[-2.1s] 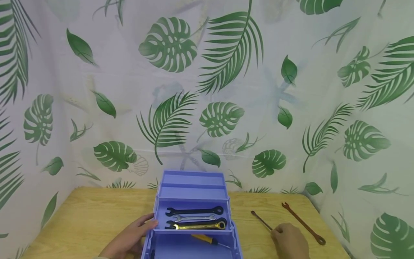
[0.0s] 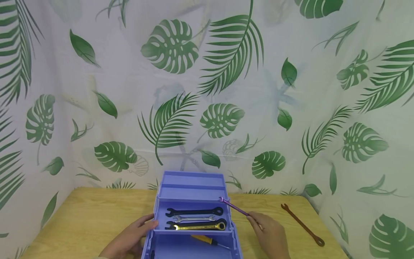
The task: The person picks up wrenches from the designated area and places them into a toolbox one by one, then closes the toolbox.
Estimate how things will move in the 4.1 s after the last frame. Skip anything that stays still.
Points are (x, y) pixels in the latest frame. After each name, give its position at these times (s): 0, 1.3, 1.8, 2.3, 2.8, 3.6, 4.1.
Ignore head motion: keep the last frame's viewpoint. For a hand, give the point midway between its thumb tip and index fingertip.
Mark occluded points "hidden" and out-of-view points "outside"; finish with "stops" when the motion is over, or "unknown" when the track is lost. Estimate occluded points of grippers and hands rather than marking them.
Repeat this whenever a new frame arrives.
purple wrench: (238, 209) (223, 220) (212, 217) (199, 218) stops
right hand: (251, 209) (238, 215) (228, 211) (218, 209) (217, 209) (232, 206) (274, 208)

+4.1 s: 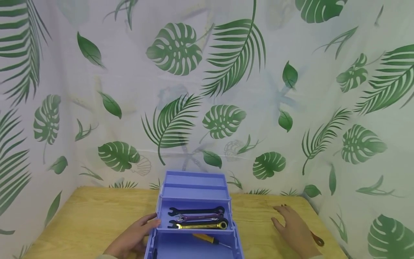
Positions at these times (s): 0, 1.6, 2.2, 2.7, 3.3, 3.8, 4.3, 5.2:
red wrench: (313, 236) hidden hidden (295, 220) (282, 217) (277, 220) (277, 220) (270, 219)

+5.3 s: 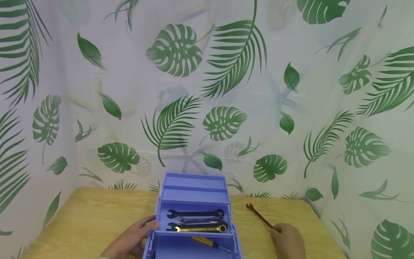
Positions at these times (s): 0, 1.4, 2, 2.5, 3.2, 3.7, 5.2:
red wrench: (267, 222) (246, 204) (239, 207) (234, 211) (230, 216) (226, 219) (202, 219)
right hand: (272, 222) (256, 205) (252, 208) (248, 210) (245, 213) (243, 215) (221, 211)

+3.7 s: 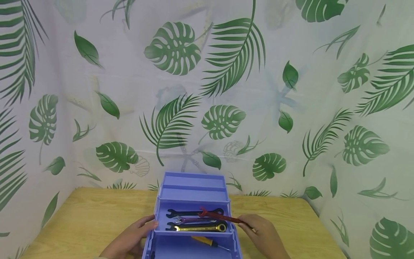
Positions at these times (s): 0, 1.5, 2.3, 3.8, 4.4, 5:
red wrench: (225, 218) (200, 219) (196, 218) (200, 218) stops
right hand: (242, 214) (221, 210) (216, 212) (238, 206) (238, 210) (233, 206)

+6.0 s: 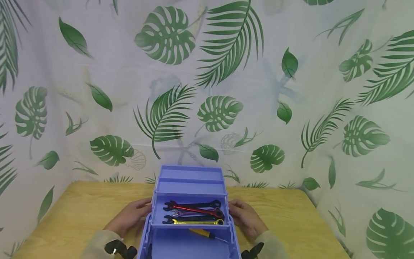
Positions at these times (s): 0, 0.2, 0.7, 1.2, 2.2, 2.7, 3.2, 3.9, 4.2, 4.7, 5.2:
blue toolbox with white lid: (190, 219) (190, 219) (190, 219) (191, 219) (192, 226) (192, 225) (193, 220) (196, 211) stops
left hand: (166, 196) (166, 194) (165, 190) (162, 185) (164, 197) (166, 204) (168, 203) (172, 198) (173, 198) (173, 198) (180, 204)
right hand: (231, 198) (231, 197) (233, 194) (235, 191) (242, 199) (237, 204) (235, 204) (235, 198) (235, 197) (235, 197) (221, 218)

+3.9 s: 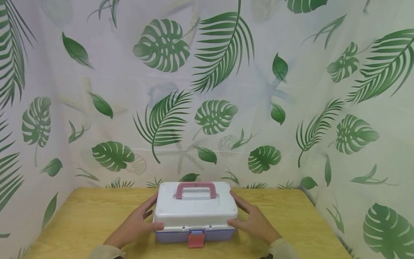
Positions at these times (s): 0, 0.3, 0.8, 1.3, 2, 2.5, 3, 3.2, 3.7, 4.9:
left hand: (173, 200) (173, 200) (173, 200) (180, 205) (187, 209) (188, 209) (187, 209) (188, 208) (187, 209) (182, 201)
right hand: (233, 199) (233, 198) (234, 198) (221, 218) (210, 241) (207, 237) (204, 216) (204, 216) (203, 219) (220, 206)

